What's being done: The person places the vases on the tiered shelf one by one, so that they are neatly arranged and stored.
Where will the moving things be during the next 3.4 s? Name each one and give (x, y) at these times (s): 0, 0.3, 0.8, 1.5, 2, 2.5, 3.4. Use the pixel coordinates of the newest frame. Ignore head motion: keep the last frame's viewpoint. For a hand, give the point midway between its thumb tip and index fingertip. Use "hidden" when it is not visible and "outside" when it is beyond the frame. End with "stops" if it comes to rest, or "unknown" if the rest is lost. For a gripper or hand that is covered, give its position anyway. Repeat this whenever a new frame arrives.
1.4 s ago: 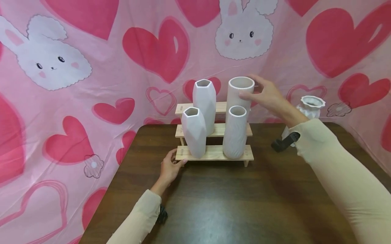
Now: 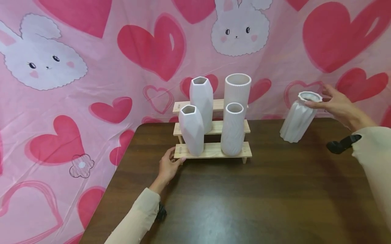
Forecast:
white fluted vase with scalloped rim: (300, 119) (301, 118) (301, 118) (301, 120) (292, 109) (288, 95) (262, 68)

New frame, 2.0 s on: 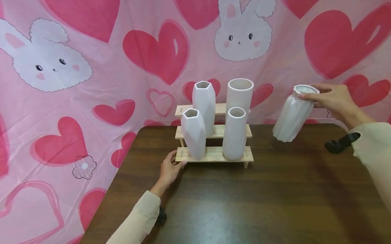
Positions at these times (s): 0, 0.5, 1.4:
white fluted vase with scalloped rim: (294, 114) (290, 100) (267, 73)
right hand: (308, 88) (304, 72) (276, 45)

